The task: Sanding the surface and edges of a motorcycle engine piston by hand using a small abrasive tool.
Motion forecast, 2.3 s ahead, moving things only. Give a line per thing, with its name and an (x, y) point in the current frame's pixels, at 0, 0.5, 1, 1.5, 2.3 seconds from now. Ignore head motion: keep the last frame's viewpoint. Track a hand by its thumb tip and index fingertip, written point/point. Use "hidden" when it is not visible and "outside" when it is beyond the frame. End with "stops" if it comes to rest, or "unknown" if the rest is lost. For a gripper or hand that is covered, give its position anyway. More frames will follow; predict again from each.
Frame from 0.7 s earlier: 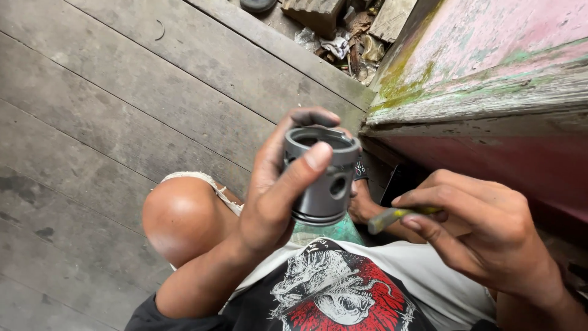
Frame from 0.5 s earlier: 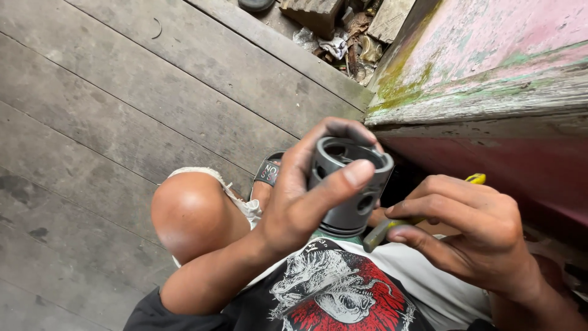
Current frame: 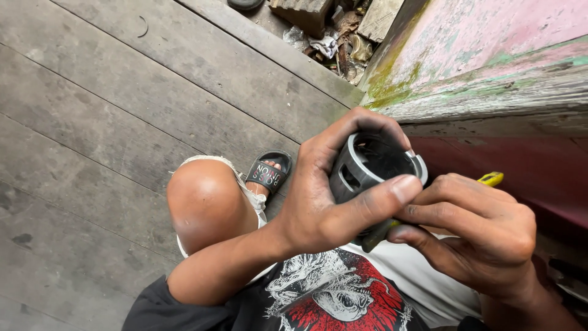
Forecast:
gray metal engine piston: (377, 184) (382, 179) (363, 163) (363, 165) (390, 173)
small yellow-handled abrasive tool: (430, 210) (440, 205) (449, 197) (434, 189) (446, 211)
left hand: (400, 187)/(402, 148) (416, 197)/(406, 151) (373, 157)/(381, 126) (373, 155)/(383, 129) (408, 185)/(415, 126)
right hand: (390, 231)/(404, 219) (385, 226)/(405, 212) (418, 200)/(438, 181) (402, 206)/(415, 189) (421, 221)/(439, 202)

